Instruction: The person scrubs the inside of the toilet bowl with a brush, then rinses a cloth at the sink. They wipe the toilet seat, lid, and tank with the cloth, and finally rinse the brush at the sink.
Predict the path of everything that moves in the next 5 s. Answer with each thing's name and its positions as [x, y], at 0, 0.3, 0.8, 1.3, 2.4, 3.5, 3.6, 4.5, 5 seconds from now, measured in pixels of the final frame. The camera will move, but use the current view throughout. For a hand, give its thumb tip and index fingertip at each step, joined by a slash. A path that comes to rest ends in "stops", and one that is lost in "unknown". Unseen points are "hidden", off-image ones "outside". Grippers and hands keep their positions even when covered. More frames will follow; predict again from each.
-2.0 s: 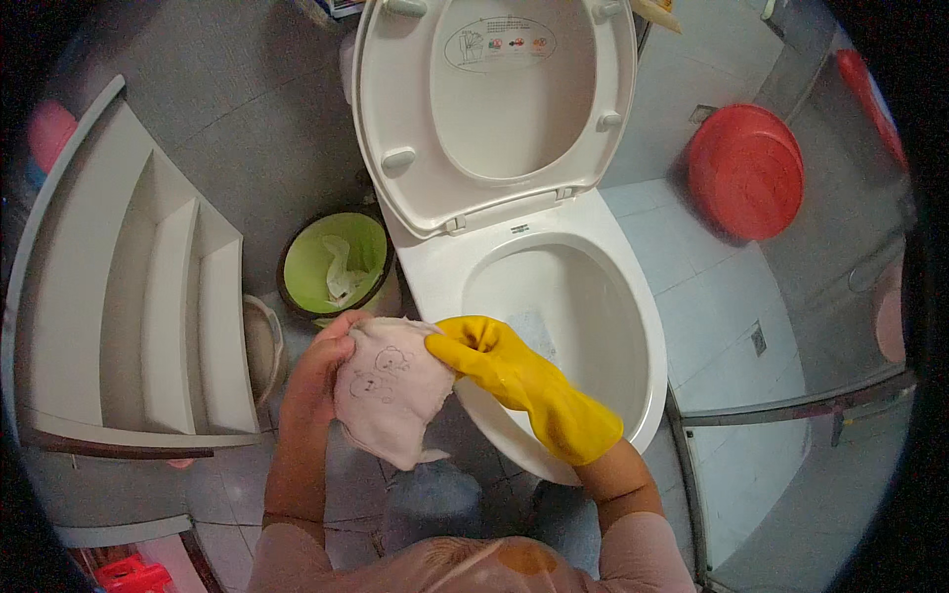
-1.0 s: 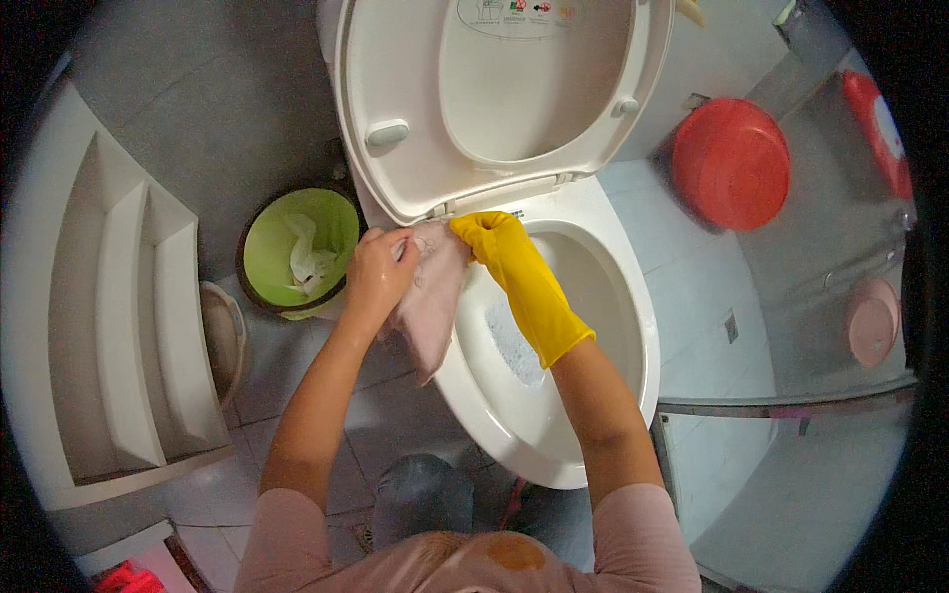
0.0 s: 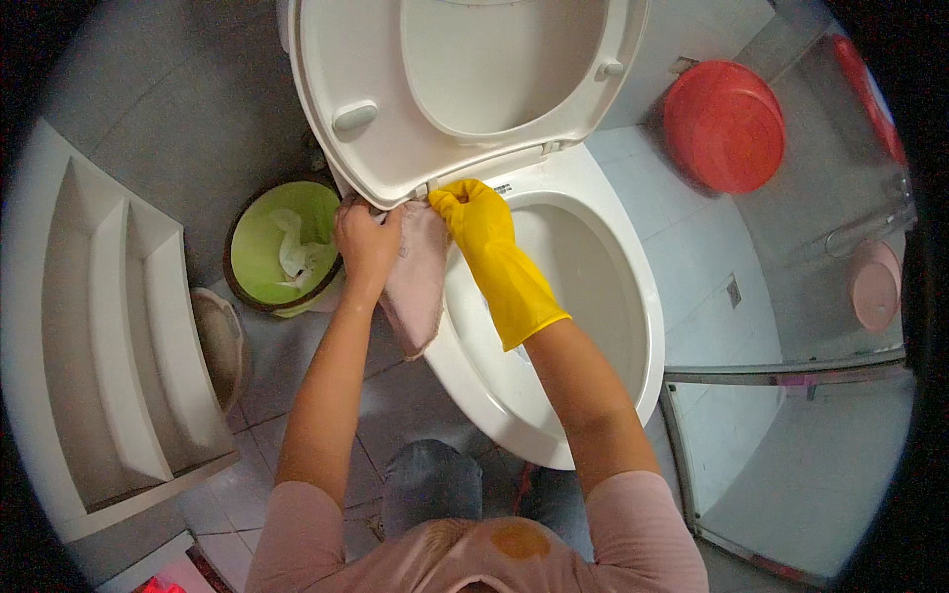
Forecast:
pink cloth: [417, 274] [411, 271] [408, 268] [379, 240] [385, 262] [365, 400] [371, 398] [390, 258] [545, 476]
left hand: [391, 207]/[378, 203] [384, 205]/[370, 204] [379, 196]/[365, 195] [435, 244]/[431, 212] [398, 272]/[399, 262] [394, 411]/[359, 366] [378, 402]/[345, 360] [352, 402]/[356, 390] [357, 395]/[360, 381]
right hand: [435, 195]/[444, 198] [437, 197]/[440, 199] [437, 189]/[448, 193] [448, 185]/[445, 192] [514, 326]/[492, 318] [449, 458]/[450, 393] [458, 455]/[460, 381] [404, 250]/[388, 237] [572, 469]/[567, 471]

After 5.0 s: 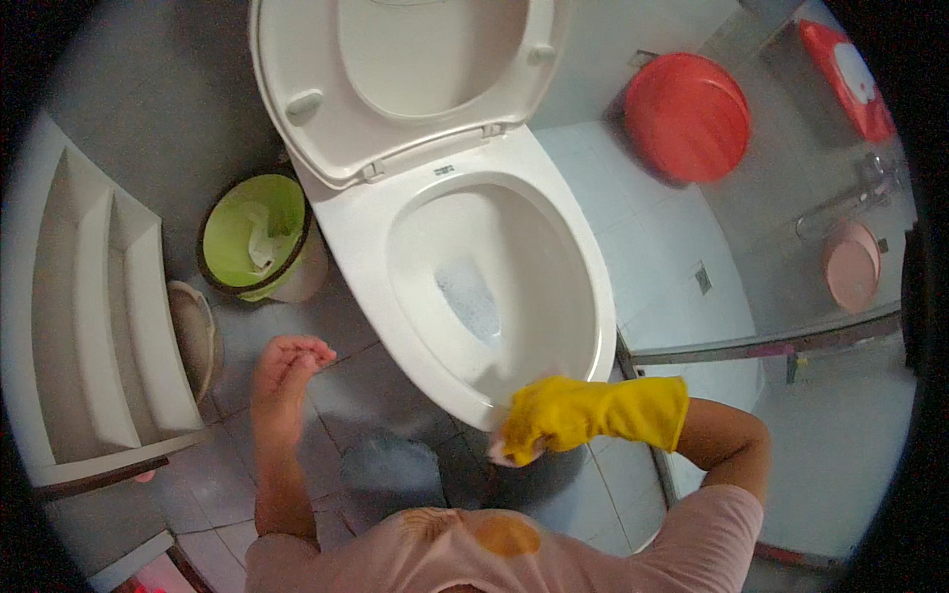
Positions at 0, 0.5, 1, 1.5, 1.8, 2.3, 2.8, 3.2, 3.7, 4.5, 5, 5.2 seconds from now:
pink cloth: [501, 448] [655, 300] [576, 178] [537, 139] [560, 175] [516, 147] [665, 293] [622, 288] [577, 186] [685, 196] [752, 331] [703, 298]
white toilet seat ring: [421, 129] [421, 129] [421, 129] [421, 129] [421, 129] [421, 129] [420, 133] [409, 133] [407, 136] [536, 59] [490, 281] [481, 280]
left hand: [308, 358]/[311, 344] [333, 337]/[336, 328] [358, 334]/[359, 330] [323, 348]/[324, 345] [342, 326]/[343, 324] [263, 210]/[270, 191] outside outside outside [474, 55]/outside [524, 442]/[541, 433] [514, 429]/[522, 423]
right hand: [528, 440]/[523, 442] [659, 314]/[657, 289] [576, 186]/[574, 165] [540, 141]/[532, 146] [484, 153]/[492, 155] [534, 133]/[513, 132] [682, 261]/[671, 252] [650, 247]/[627, 237] [611, 135]/[595, 104] [736, 163]/[733, 144] [777, 320]/[777, 300] [731, 260]/[735, 238]

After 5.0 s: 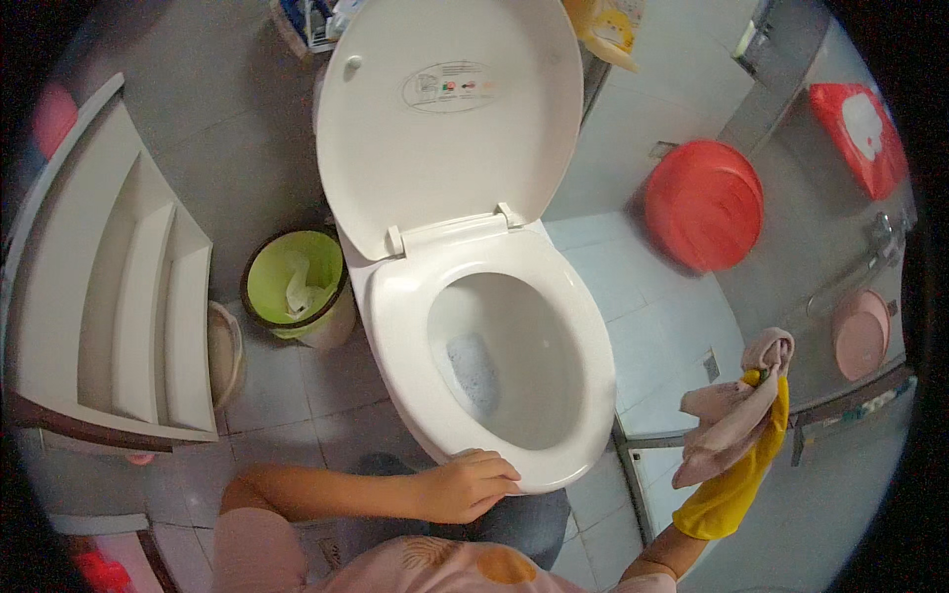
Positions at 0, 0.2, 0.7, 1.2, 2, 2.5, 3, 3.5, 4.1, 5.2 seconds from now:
pink cloth: [733, 415] [681, 385] [396, 230] [408, 289] [411, 303] [487, 330] [601, 276] [517, 235] [475, 271] [606, 423]
left hand: [498, 497]/[514, 491] [494, 488]/[503, 484] [488, 493]/[499, 482] [471, 489]/[486, 478] [461, 485]/[470, 474] [445, 444]/[451, 433] [406, 393]/[390, 379] [400, 413]/[382, 385] [410, 409]/[388, 385] [361, 379]/[341, 398]
right hand: [757, 404]/[761, 385] [708, 351]/[717, 330] [407, 243]/[394, 221] [390, 265]/[383, 256] [373, 276]/[391, 278] [496, 300]/[486, 305] [609, 262]/[601, 243] [528, 244]/[522, 234] [401, 293]/[388, 267] [580, 453]/[591, 416]

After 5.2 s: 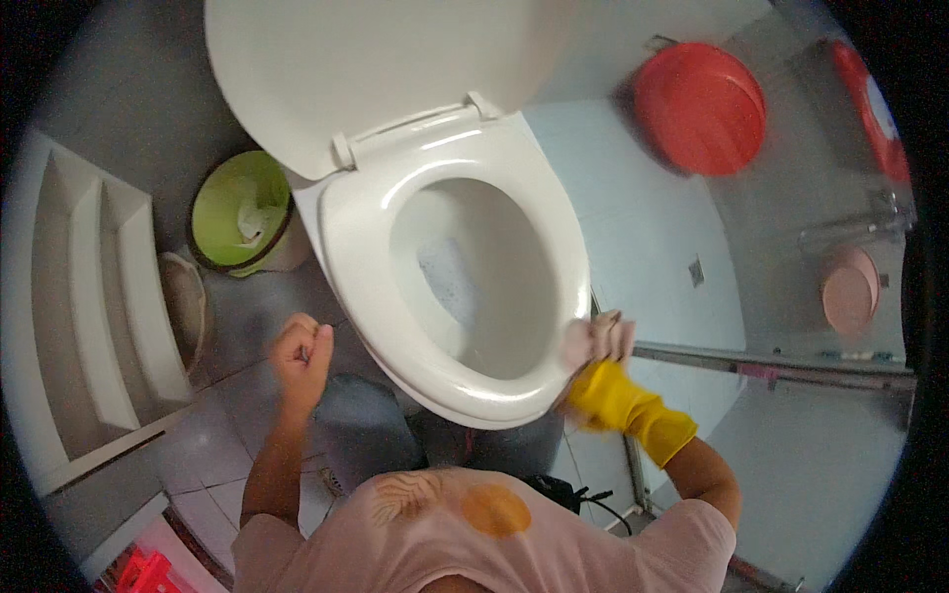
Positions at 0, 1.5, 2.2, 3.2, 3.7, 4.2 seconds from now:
pink cloth: [596, 341] [593, 347] [460, 122] [425, 228] [440, 327] [583, 504]
white toilet lid: [383, 56] outside [519, 20] [508, 12] [570, 182] [451, 274]
left hand: [325, 325]/[307, 352] outside [292, 140]/[289, 34] [317, 121]/[326, 8] [458, 298]/[462, 202] [485, 453]/[499, 436]
right hand: [570, 373]/[580, 332] [599, 315]/[596, 306] [455, 104]/[458, 93] [404, 198]/[408, 177] [416, 254]/[421, 224] [555, 338]/[558, 303]

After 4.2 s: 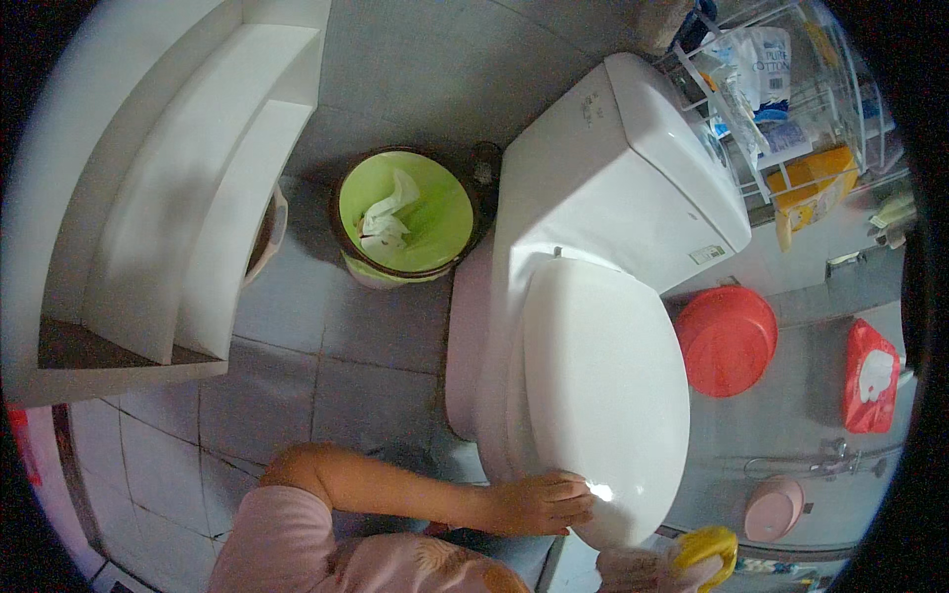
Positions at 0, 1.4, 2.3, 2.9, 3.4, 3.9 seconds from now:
pink cloth: [641, 568] [577, 341] [578, 300] [458, 415] [469, 422] [627, 423]
white toilet lid: [605, 393] [572, 384] stops
left hand: [568, 528]/[592, 516] [459, 391]/[466, 385] [441, 411]/[447, 407] [353, 362]/[353, 351] [419, 399]/[423, 387] [489, 423]/[496, 411]
right hand: [668, 458]/[662, 439] [526, 262]/[530, 256] [489, 322]/[497, 320] [454, 405]/[435, 414] [489, 383]/[449, 381] [648, 396]/[662, 372]

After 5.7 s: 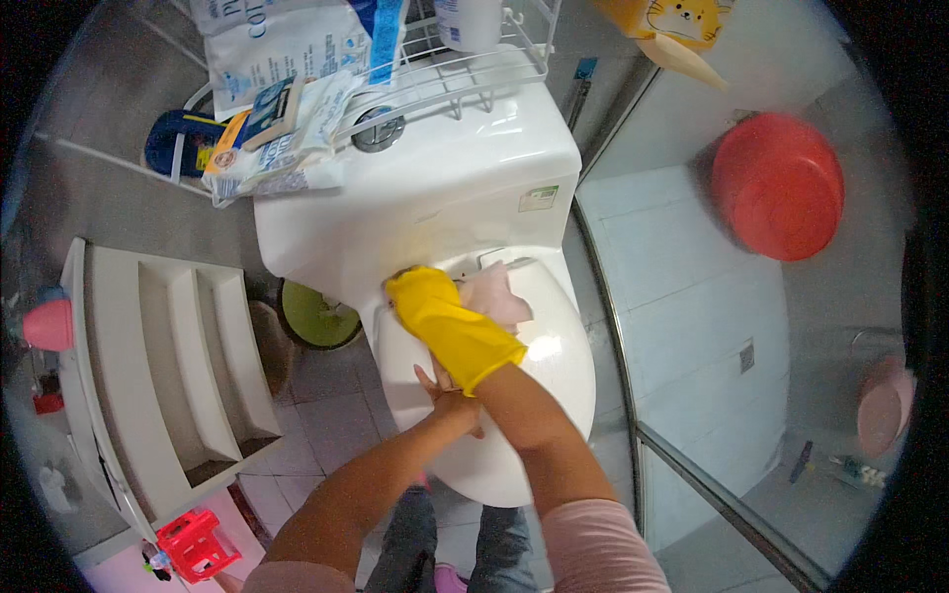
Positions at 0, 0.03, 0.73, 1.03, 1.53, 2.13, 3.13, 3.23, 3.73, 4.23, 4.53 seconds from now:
pink cloth: [494, 295] [489, 296] [590, 303] [592, 305] [603, 309] [587, 280] stops
right hand: [412, 289]/[404, 270] [405, 291]/[398, 275] [516, 247]/[515, 245] [518, 250]/[522, 244] [523, 254]/[521, 251] [507, 254]/[509, 249] [522, 254]/[520, 248] [514, 254]/[518, 253] [524, 264]/[518, 252] [505, 252]/[518, 255] [501, 249]/[514, 253]

